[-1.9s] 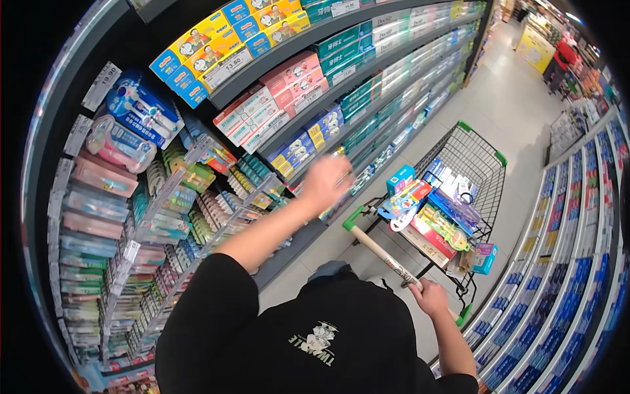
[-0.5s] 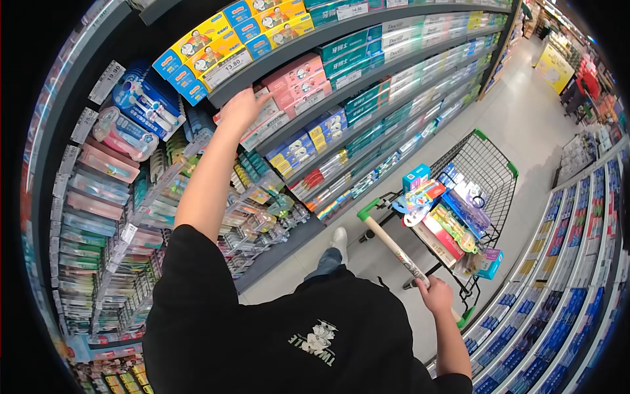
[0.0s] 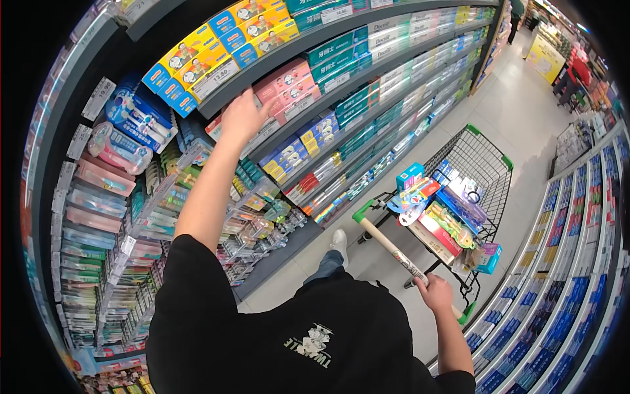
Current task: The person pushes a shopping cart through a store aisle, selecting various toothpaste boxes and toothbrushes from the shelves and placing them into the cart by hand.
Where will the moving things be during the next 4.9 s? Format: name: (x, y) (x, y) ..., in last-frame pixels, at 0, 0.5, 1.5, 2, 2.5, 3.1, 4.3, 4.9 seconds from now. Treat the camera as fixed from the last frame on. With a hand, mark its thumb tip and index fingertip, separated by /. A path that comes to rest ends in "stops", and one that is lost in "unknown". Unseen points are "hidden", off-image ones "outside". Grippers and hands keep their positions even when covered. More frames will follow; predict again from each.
shopping cart with green trim: (450, 207) (451, 209) (463, 214) (465, 210) (469, 204) (483, 177) (494, 137) (498, 138)
teal toothpaste box: (335, 44) (342, 43) (453, 207) (502, 142) stops
left hand: (274, 100)/(248, 82) (332, 57)/(314, 52) (440, 205)/(452, 192) (430, 218)/(433, 206) (407, 224)/(392, 223) (433, 189)/(417, 190) (395, 31)/(390, 20) (393, 32)/(397, 19)
right hand: (415, 280)/(428, 286) (415, 280)/(428, 287) (414, 279)/(426, 287) (415, 278)/(426, 286) (429, 264)/(437, 274) (454, 225)/(458, 239) (496, 186)/(498, 197) (495, 185)/(498, 197)

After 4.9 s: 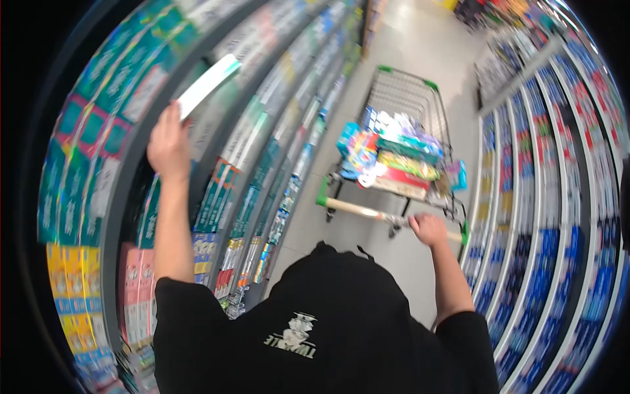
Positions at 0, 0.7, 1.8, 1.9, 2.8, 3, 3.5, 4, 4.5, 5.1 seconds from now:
shopping cart with green trim: (402, 148) (405, 147) (406, 139) (407, 135) (422, 99) (427, 95) (433, 84) (430, 73) (424, 61) (419, 50)
white and green Doctor toothpaste box: (205, 87) (409, 156) (408, 95) stops
left hand: (184, 120)/(176, 100) (385, 161)/(395, 144) (357, 181)/(354, 167) (356, 176)/(352, 163) (379, 137)/(375, 125) (387, 129)/(383, 118) (395, 109)/(392, 102) (390, 94)/(384, 99) (389, 81)/(384, 85) outside
right hand: (410, 218)/(418, 225) (405, 218)/(414, 228) (409, 214)/(419, 223) (411, 211)/(420, 220) (430, 168)/(436, 176) (437, 160)/(442, 169) (442, 138)/(448, 148) (437, 117)/(443, 129) (434, 101)/(441, 113) (434, 86)/(440, 95)

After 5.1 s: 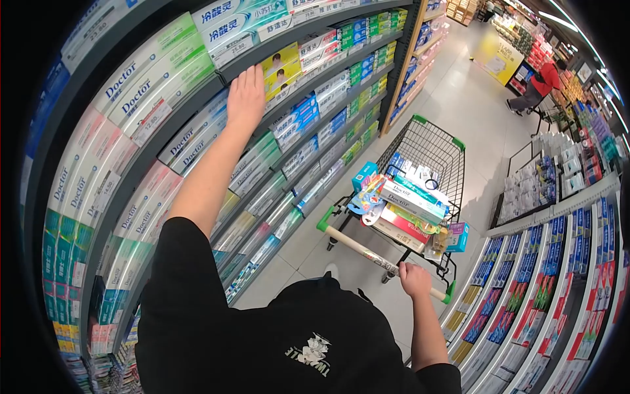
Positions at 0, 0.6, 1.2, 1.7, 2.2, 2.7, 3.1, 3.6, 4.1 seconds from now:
shopping cart with green trim: (415, 195) (419, 187) (421, 188) (424, 191) (423, 185) (423, 182) (423, 182) (421, 177) (429, 163)
yellow toothpaste box: (276, 65) (277, 72) (384, 171) (377, 161) (374, 174) (374, 174) (418, 120) stops
left hand: (262, 89)/(256, 70) (260, 88)/(253, 68) (361, 181)/(369, 156) (377, 171)/(365, 164) (376, 177)/(369, 174) (377, 174)/(367, 173) (366, 170)/(359, 173) (348, 185)/(345, 190) (361, 169)/(359, 175)
right hand: (401, 264)/(406, 274) (408, 252)/(413, 263) (409, 252)/(413, 264) (408, 252)/(413, 264) (408, 250)/(413, 262) (407, 249)/(413, 260) (408, 247)/(413, 258) (412, 244)/(418, 254) (425, 225)/(429, 236)

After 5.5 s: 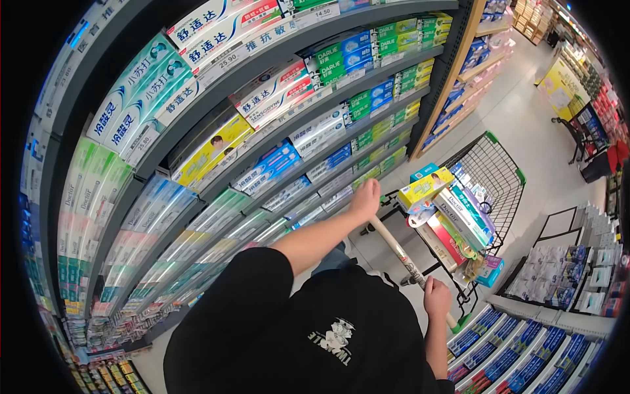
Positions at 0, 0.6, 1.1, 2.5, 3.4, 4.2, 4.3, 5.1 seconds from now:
shopping cart with green trim: (458, 217) (461, 213) (461, 212) (490, 229) (472, 222) (476, 225) (477, 225) (458, 244)
blue and green Darlie toothpaste box: (337, 46) (337, 46) (337, 46) (438, 265) (480, 257) (464, 263) stops
left hand: (379, 187)/(376, 184) (291, 76)/(261, 61) (291, 78)/(265, 60) (424, 247)/(448, 232) (391, 206)/(391, 189) (388, 210)/(391, 191) (387, 211)/(390, 192) (370, 238)/(373, 217)
right hand: (429, 277)/(430, 290) (431, 276)/(431, 288) (431, 276)/(431, 288) (444, 292)/(461, 282) (482, 271)/(487, 281) (452, 292)/(448, 300) (451, 292)/(447, 301) (441, 316)/(437, 321)

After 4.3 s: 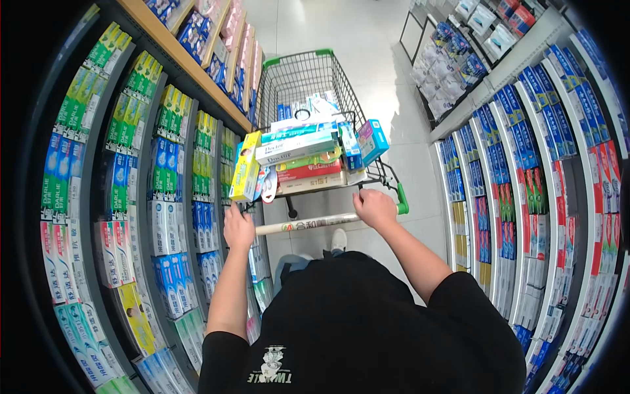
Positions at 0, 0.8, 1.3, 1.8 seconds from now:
shopping cart with green trim: (305, 136) (308, 167) (321, 193) (344, 197)
left hand: (245, 215)/(232, 202) (259, 244)/(243, 230) (291, 276)/(266, 265) (306, 292)/(300, 290)
right hand: (355, 196)/(364, 203) (373, 220)/(380, 224) (397, 231)/(402, 234) (415, 224)/(421, 223)

